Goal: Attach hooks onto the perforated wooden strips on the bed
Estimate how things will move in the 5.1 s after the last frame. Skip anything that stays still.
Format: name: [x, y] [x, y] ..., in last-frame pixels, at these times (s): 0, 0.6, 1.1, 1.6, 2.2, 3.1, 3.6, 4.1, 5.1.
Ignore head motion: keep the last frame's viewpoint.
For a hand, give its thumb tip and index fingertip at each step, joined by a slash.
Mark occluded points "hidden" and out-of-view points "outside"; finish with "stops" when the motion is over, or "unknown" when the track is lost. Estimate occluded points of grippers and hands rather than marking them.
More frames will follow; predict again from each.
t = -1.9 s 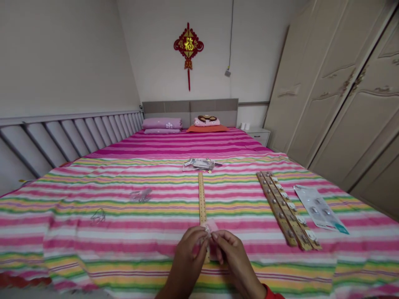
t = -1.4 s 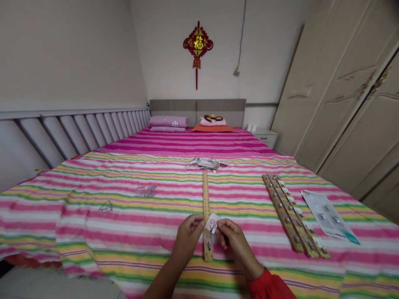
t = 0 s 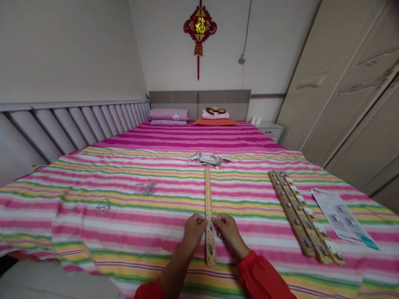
clear adhesive hook: hidden hidden hidden [155, 196] [187, 223] [214, 227] [215, 231] [215, 240] [211, 207]
left hand: [206, 221]/[205, 223] [193, 210]/[192, 212] [150, 193]/[150, 193] [158, 196]/[158, 197] [184, 223]/[183, 220] [208, 226]/[205, 226] [214, 235]/[206, 216] [209, 233]/[208, 224] [209, 206]/[206, 208]
right hand: [212, 216]/[217, 225] [216, 213]/[219, 225] [219, 213]/[220, 224] [219, 213]/[220, 224] [222, 216]/[222, 224] [220, 226]/[218, 231] [220, 228]/[219, 230] [222, 231]/[220, 238] [213, 205]/[215, 212]

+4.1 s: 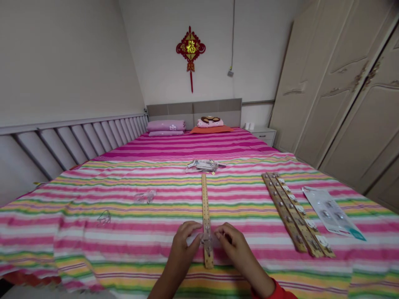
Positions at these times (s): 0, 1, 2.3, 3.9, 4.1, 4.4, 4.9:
clear adhesive hook: [208, 239] [206, 211] stops
clear adhesive hook: hidden hidden hidden [152, 206] [165, 209] [179, 216] [189, 223]
left hand: [204, 234]/[203, 227] [204, 210]/[202, 212] [203, 211]/[202, 212] [156, 209]/[155, 213] [167, 213]/[166, 218] [180, 218]/[181, 225] [189, 228]/[186, 234]
right hand: [216, 231]/[214, 239] [208, 208]/[210, 215] [209, 208]/[212, 215] [212, 209]/[212, 214] [212, 208]/[212, 213] [208, 212]/[208, 215] [193, 221]/[191, 224]

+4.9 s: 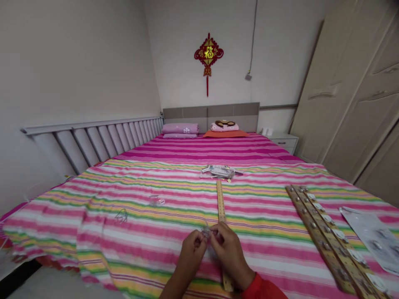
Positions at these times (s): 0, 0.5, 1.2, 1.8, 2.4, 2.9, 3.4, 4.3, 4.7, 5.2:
clear adhesive hook: [206, 234] [214, 220] [219, 232] [228, 244] [223, 210] stops
clear adhesive hook: hidden hidden [213, 231] [194, 223] stops
left hand: [206, 239]/[202, 245] [199, 234]/[197, 238] [210, 228]/[210, 227] [225, 242]/[222, 244] [220, 207]/[219, 209] [218, 207]/[217, 208] [218, 208]/[217, 209] [200, 202]/[200, 206] [194, 226]/[196, 219] [192, 220]/[191, 217]
right hand: [211, 232]/[209, 235] [221, 218]/[220, 223] [228, 227]/[229, 236] [229, 228]/[230, 235] [227, 206]/[229, 211] [224, 206]/[226, 210] [224, 207]/[226, 211] [233, 205]/[233, 214] [238, 216]/[237, 223] [240, 224]/[239, 231]

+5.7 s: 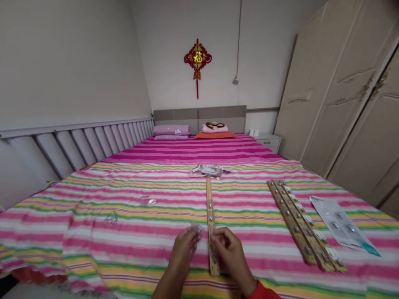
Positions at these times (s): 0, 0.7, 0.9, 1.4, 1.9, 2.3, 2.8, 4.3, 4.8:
clear adhesive hook: [196, 230] [213, 231] [213, 235] [220, 234] [231, 231] [231, 223] [222, 223] [220, 219] [221, 218]
left hand: [199, 226]/[197, 229] [208, 229]/[207, 232] [212, 234]/[209, 234] [209, 230]/[209, 231] [218, 237]/[207, 216] [219, 245]/[209, 224] [212, 239]/[213, 234] [211, 233]/[217, 233] [207, 230]/[212, 229]
right hand: [212, 235]/[214, 237] [216, 230]/[216, 235] [216, 232]/[216, 237] [224, 233]/[224, 236] [234, 232]/[234, 235] [233, 225]/[234, 227] [225, 224]/[226, 226] [224, 221]/[225, 222] [224, 220]/[226, 220]

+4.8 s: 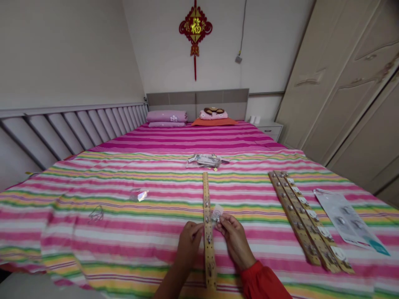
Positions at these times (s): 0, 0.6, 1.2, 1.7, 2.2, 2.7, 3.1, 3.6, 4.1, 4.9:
clear adhesive hook: [217, 215] [207, 190] stops
clear adhesive hook: [142, 195] [142, 195] [142, 195] [142, 195] [142, 195] [142, 195] [142, 195] [141, 196] [142, 196] [198, 224]
left hand: [202, 228]/[207, 225] [207, 190]/[206, 190] [204, 190]/[203, 191] [205, 191]/[202, 192] [205, 193]/[201, 193] [195, 191]/[196, 193] unknown
right hand: [221, 217]/[223, 217] [210, 190]/[212, 193] [209, 190]/[211, 192] [209, 190]/[212, 193] [207, 190]/[211, 193] [211, 190]/[213, 195] [214, 196]/[215, 197] [214, 197]/[215, 198] [214, 197]/[215, 198] [211, 210]/[211, 217]

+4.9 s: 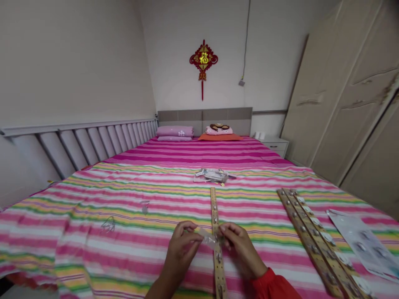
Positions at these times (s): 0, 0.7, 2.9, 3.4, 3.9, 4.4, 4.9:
clear adhesive hook: [209, 239] [216, 232] [214, 198] stops
clear adhesive hook: [145, 208] [145, 208] [145, 208] [145, 208] [145, 211] [148, 213] [184, 221]
left hand: [197, 239]/[202, 240] [209, 226]/[213, 224] [211, 197]/[210, 196] [205, 198]/[204, 200] [150, 210]/[146, 211] [147, 213]/[146, 215] [178, 221]/[176, 223]

